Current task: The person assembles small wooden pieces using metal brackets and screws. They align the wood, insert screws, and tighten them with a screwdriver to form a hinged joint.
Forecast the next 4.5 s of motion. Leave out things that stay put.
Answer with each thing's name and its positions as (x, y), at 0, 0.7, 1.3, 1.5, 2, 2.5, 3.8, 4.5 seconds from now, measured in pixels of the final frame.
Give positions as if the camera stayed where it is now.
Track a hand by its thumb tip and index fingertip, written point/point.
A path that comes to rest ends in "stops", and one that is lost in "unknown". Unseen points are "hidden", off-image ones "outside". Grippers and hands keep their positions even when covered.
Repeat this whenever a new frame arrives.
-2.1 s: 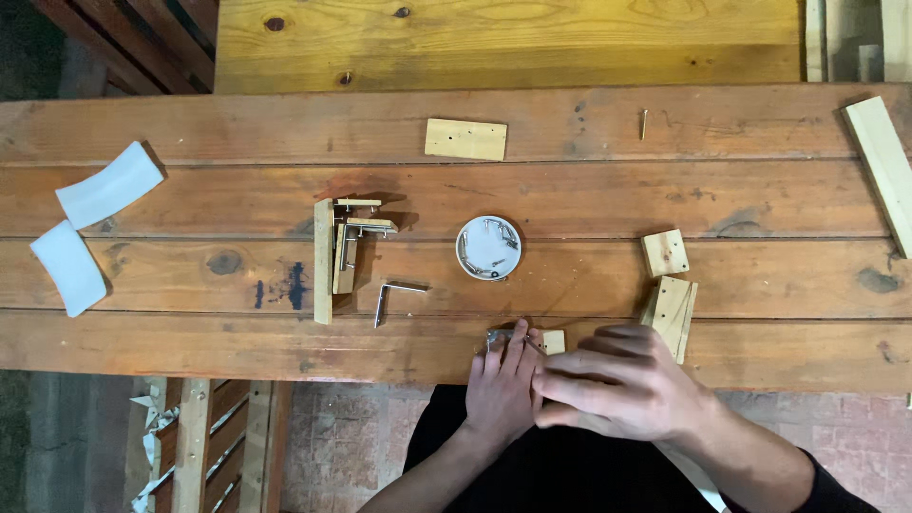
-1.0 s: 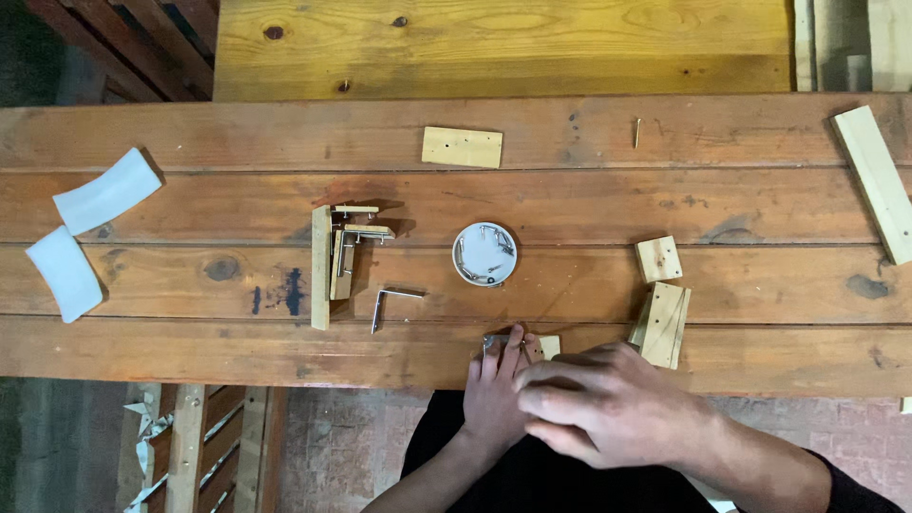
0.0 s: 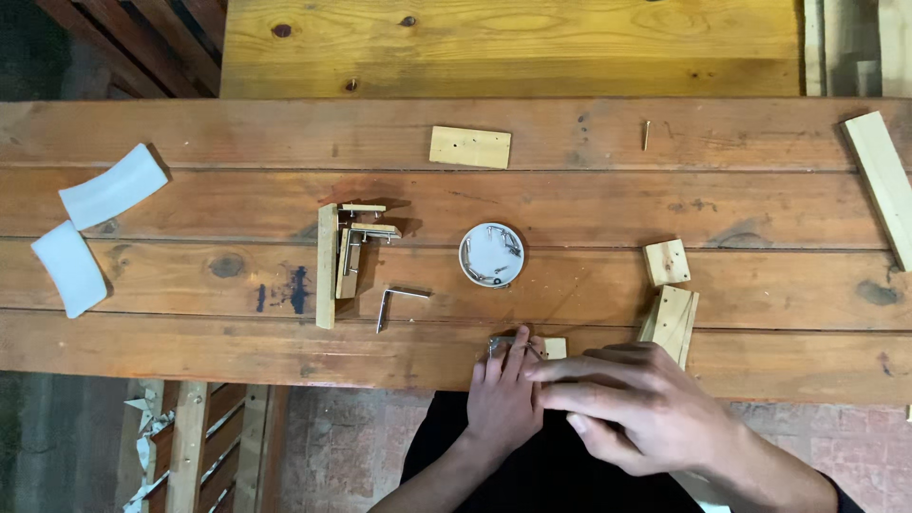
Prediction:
screwdriver with black and green handle: (553, 382) (561, 371) (565, 368) (568, 360) (562, 365) (584, 377) (565, 392) (554, 396)
right hand: (570, 418)/(541, 404) (571, 408)/(558, 379) (563, 394)/(562, 361) (560, 388)/(558, 352) (565, 401)/(557, 367) (579, 431)/(592, 376) (569, 433)/(562, 410) (529, 440)/(546, 390)

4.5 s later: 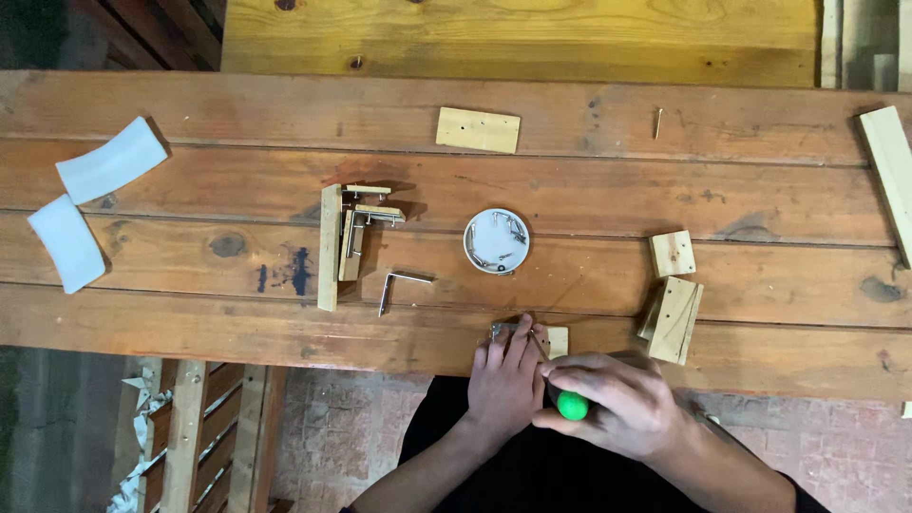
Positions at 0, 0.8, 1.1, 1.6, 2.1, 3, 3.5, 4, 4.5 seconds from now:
screwdriver with black and green handle: (557, 382) (584, 304) (577, 293) (592, 285) stops
small wooden block with drilled holes: (536, 342) (531, 335) (527, 338) (520, 306) (518, 315) (516, 325) stops
metal L-bracket: (504, 329) (499, 322) (499, 321) (496, 299) (495, 298) (499, 311) (498, 301) (497, 309) (497, 318)
left hand: (540, 371)/(536, 333) (537, 366)/(534, 319) (521, 365)/(528, 323) (506, 334)/(510, 318) (504, 332)/(513, 319) (496, 361)/(501, 352) (504, 329)/(487, 291) (506, 333)/(491, 291) (487, 324)/(494, 307)
right hand: (532, 425)/(552, 375) (576, 383)/(589, 360) (566, 369)/(568, 350) (524, 325)/(521, 319) (518, 284)/(515, 278) (513, 314)/(514, 308) (508, 316)/(504, 320) stops

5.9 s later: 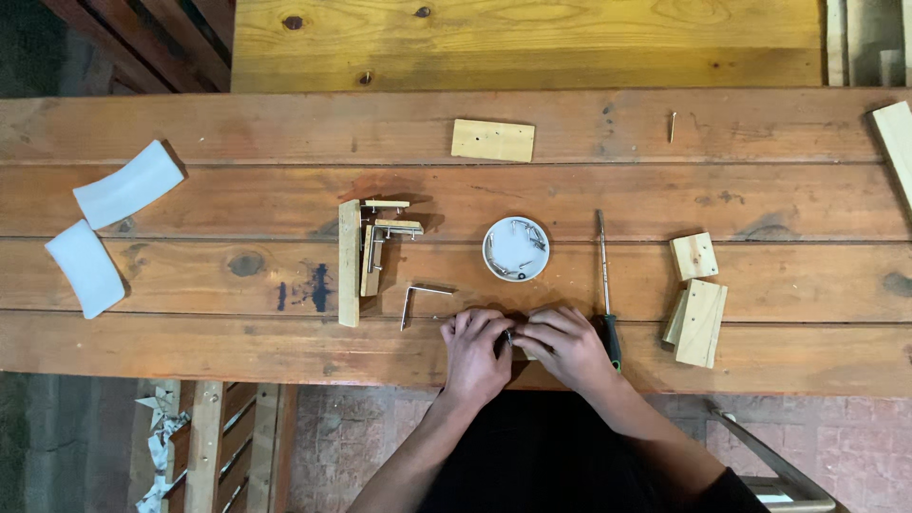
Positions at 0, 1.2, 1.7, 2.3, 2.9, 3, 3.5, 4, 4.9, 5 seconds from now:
screwdriver with black and green handle: (606, 291) (606, 291) (583, 304) (584, 324) (598, 351) (614, 365) (605, 364) (592, 373) stops
small wooden block with drilled holes: (532, 346) (547, 343) (545, 345) (535, 338) (564, 345) stops
metal L-bracket: (513, 333) (530, 332) (525, 332) (514, 325) (546, 332) stops
left hand: (510, 342)/(514, 330) (515, 342)/(517, 333) (519, 337)/(514, 334) (508, 331)/(505, 329) (540, 342)/(539, 338) stops
right hand: (518, 334)/(521, 336) (573, 343)/(570, 326) (613, 385)/(578, 361) (585, 374)/(561, 367) (586, 377)/(605, 339) (627, 386)/(637, 351) (621, 388)/(625, 351) (601, 399)/(593, 362) (598, 402)/(594, 371) (597, 402)/(594, 371)

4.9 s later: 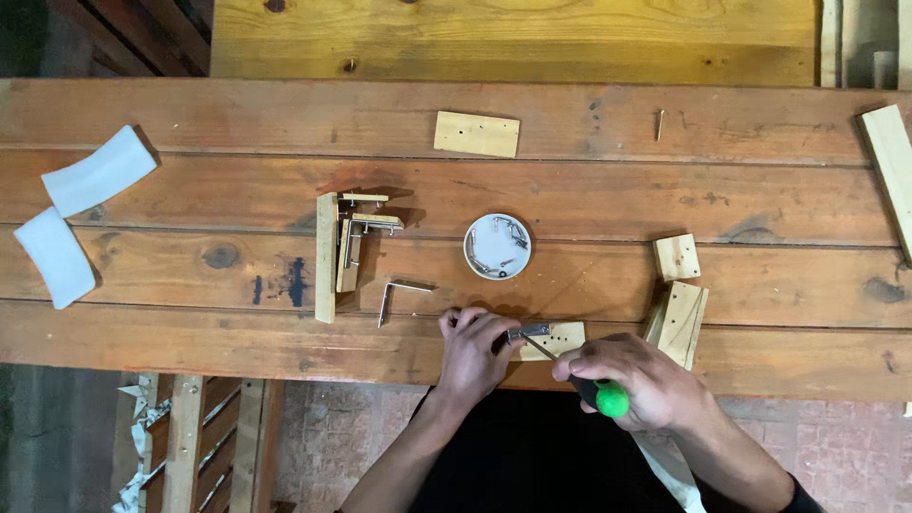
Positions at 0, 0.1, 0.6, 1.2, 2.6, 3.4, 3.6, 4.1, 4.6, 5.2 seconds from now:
screwdriver with black and green handle: (576, 375) (575, 375) (572, 377) (556, 386) (571, 378) (572, 373) (575, 361) (553, 378) (556, 380) (544, 377)
right hand: (575, 403)/(571, 372) (574, 403)/(570, 372) (571, 405)/(568, 375) (589, 428)/(568, 404) (581, 455)/(583, 388) (591, 414)/(576, 373) (580, 401)/(593, 352) (576, 409)/(544, 385) (556, 411)/(560, 386) (556, 418)/(537, 401)

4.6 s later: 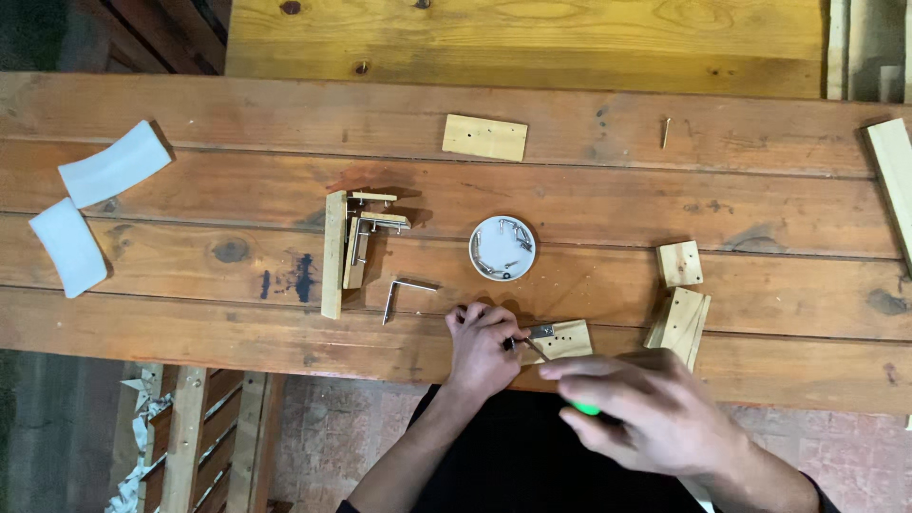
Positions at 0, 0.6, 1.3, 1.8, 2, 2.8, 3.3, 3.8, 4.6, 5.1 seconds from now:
right hand: (560, 410)/(566, 385) (561, 416)/(543, 399) (551, 419)/(559, 385) (585, 427)/(561, 397) (561, 428)/(562, 387) (559, 431)/(554, 408) (562, 413)/(572, 385) (562, 428)/(556, 391) (548, 428)/(551, 382) (550, 428)/(544, 399)

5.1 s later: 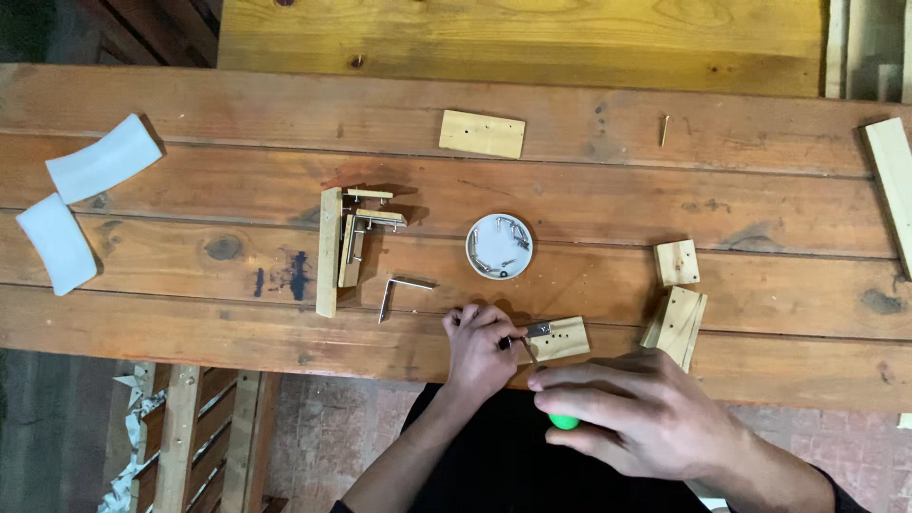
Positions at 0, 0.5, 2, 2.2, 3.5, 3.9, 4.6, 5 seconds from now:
screwdriver with black and green handle: (546, 385) (545, 377) (553, 368) (555, 368) (606, 370) (586, 288) (580, 279) (580, 279)
right hand: (548, 430)/(542, 401) (530, 421)/(546, 384) (527, 396)/(573, 367) (531, 384)/(574, 366) (595, 418)/(645, 378) (582, 362)/(582, 351) (554, 335)/(551, 333) (550, 336)/(549, 334)

